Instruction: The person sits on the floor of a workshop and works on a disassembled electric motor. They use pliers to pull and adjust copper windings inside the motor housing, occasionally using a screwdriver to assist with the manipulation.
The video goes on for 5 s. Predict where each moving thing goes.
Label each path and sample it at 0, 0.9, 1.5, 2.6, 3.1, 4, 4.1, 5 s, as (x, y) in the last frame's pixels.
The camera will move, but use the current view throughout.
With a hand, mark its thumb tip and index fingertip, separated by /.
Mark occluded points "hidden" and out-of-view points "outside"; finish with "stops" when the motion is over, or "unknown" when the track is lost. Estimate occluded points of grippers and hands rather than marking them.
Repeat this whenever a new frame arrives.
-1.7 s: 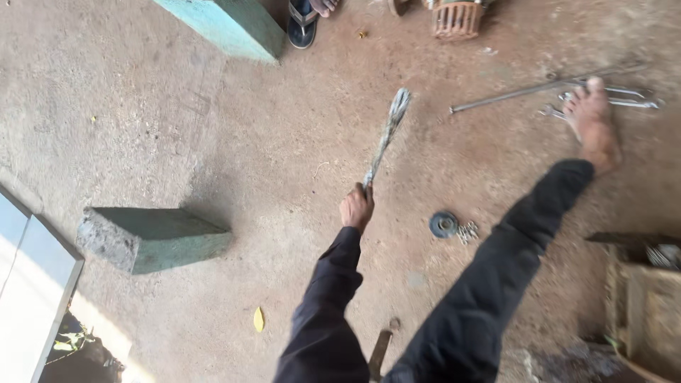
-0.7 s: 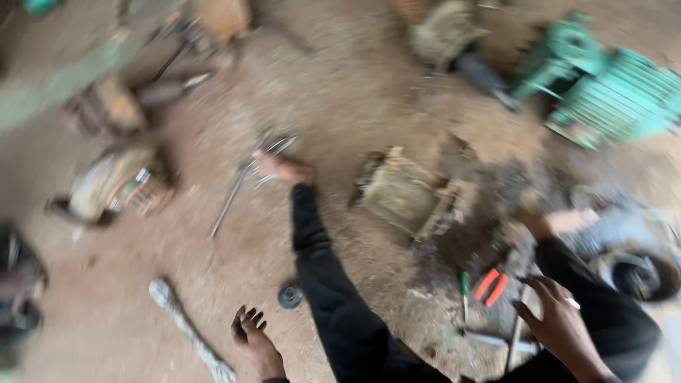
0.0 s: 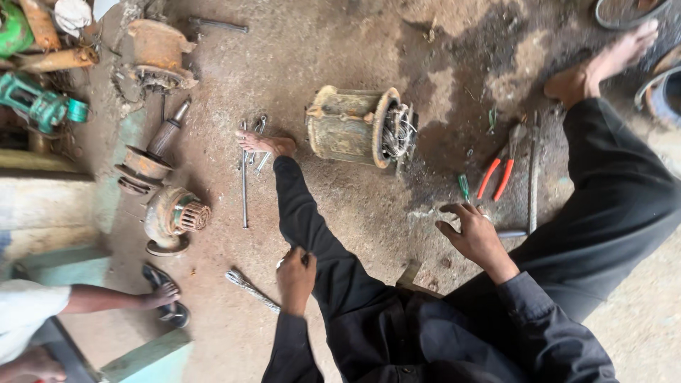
rusty motor housing with windings: (356, 126) (362, 130) (377, 122) (367, 164) (349, 139) (388, 177) (393, 183) (385, 173)
left hand: (312, 256)/(306, 261) (324, 101)/(301, 106) (336, 105)/(318, 104) (333, 186)/(335, 182) (257, 116)/(268, 112) (352, 224)/(369, 212) (350, 218)/(368, 205) (346, 207)/(365, 193)
right hand: (442, 225)/(447, 211) (433, 118)/(434, 126) (379, 77)/(386, 86) (396, 131)/(401, 121) (410, 161)/(416, 152) (435, 170)/(444, 170) (466, 187)/(455, 193) (429, 159)/(421, 163)

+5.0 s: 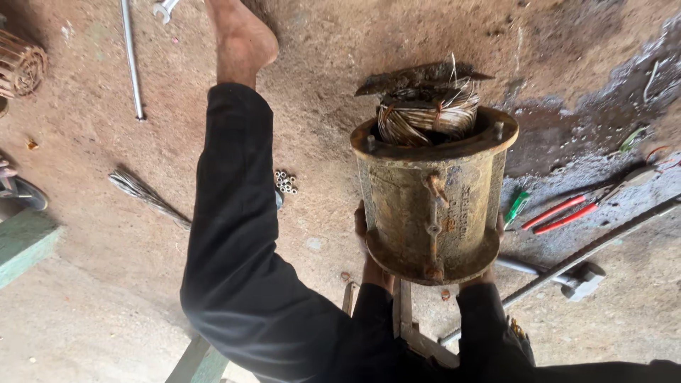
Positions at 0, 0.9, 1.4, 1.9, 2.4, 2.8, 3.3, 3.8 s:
rusty motor housing with windings: (433, 186) (437, 50) outside outside outside (455, 196) (451, 224) (451, 224)
left hand: (345, 204)/(381, 186) (337, 78)/(327, 73) outside (288, 50)/(313, 18) (307, 79)/(324, 76) (357, 229)/(371, 228) (327, 253)/(316, 218) (405, 167)/(406, 139)
right hand: (507, 191)/(486, 178) (524, 62)/(529, 71) outside outside (560, 44)/(548, 60) (519, 241)/(512, 251) (558, 308)/(561, 274) (539, 247)/(541, 226)

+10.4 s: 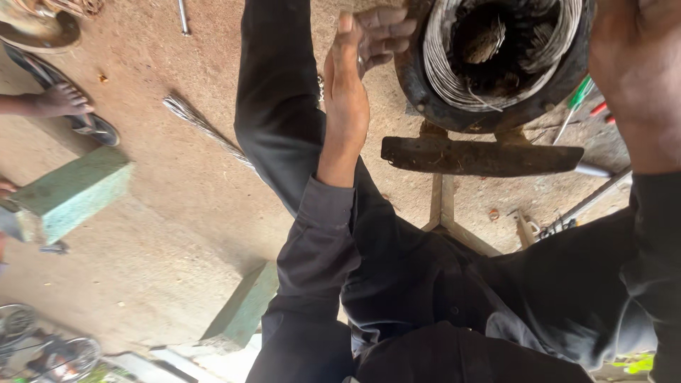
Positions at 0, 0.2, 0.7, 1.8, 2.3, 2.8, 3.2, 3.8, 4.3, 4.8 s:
rusty motor housing with windings: (495, 59) (492, 54) (491, 44) (495, 38) (502, 33) (498, 37) (497, 43) (500, 37) (507, 34) (493, 36)
green-handled screwdriver: (576, 103) (576, 103) (576, 103) (576, 103) (576, 103) (576, 103) (576, 103) (576, 103) outside outside
left hand: (342, 31)/(395, 21) (340, 31)/(395, 19) (346, 21)/(405, 15) (376, 28)/(420, 24) (384, 32)/(422, 29) (411, 24)/(423, 5) (506, 33)/outside (489, 38)/outside outside (476, 6)/outside
right hand: (586, 8)/(573, 7) outside outside outside (496, 99)/(496, 74) (583, 34)/(601, 6) (599, 21)/outside (608, 75)/(635, 67) outside outside

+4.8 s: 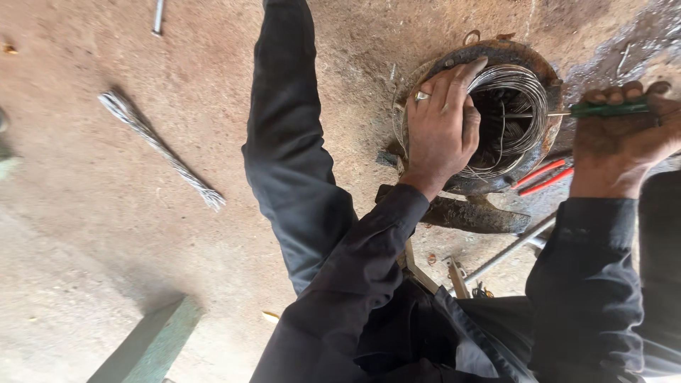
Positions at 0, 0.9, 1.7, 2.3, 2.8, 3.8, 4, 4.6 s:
rusty motor housing with windings: (481, 126) (476, 122) (474, 130) (464, 126) (465, 123) (480, 123) (482, 126) (480, 120)
green-handled screwdriver: (591, 111) hidden hidden hidden hidden (518, 170) stops
left hand: (472, 100)/(477, 61) (475, 110)/(491, 66) (491, 140)/(526, 96) (478, 120)/(515, 88) (471, 100)/(502, 68) (476, 116)/(514, 88) (465, 125)/(507, 85) (439, 165)/(446, 136)
right hand: (665, 89)/(660, 91) (591, 110)/(561, 151) (604, 46)/(586, 107) (447, 130)/(468, 111) (623, 75)/(632, 56) (481, 150)/(524, 117) (473, 159)/(519, 121) (436, 181)/(480, 150)

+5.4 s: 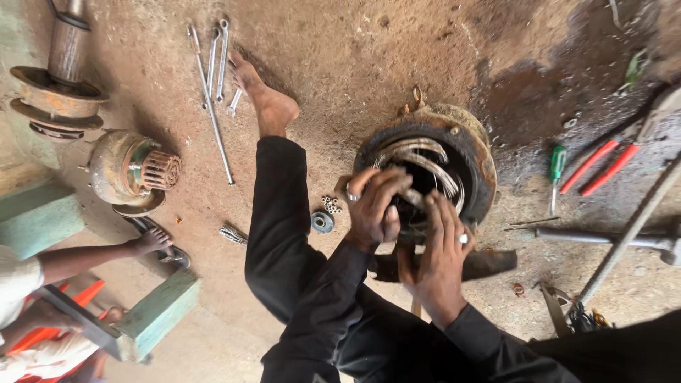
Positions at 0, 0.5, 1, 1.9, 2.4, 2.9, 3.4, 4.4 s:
rusty motor housing with windings: (426, 179) (423, 199) (420, 187) (423, 192) (431, 166) (438, 173) (436, 165) (470, 129)
red-handled pliers: (615, 155) (615, 155) (615, 155) (646, 159) (583, 111) (449, 47) (425, 63) (570, 121)
left hand: (394, 204)/(404, 179) (409, 204)/(416, 178) (421, 196)/(420, 188) (398, 222)/(405, 203) (364, 240)/(368, 217) (368, 236)/(382, 221) (356, 235)/(372, 227) outside/(410, 14)
right hand: (404, 243)/(433, 199) (602, 230)/(605, 210) (552, 191)/(558, 184) (617, 180)/(602, 164) (514, 175)/(508, 147) (416, 104)/(429, 98) (422, 102)/(451, 97) (547, 126)/(526, 145)

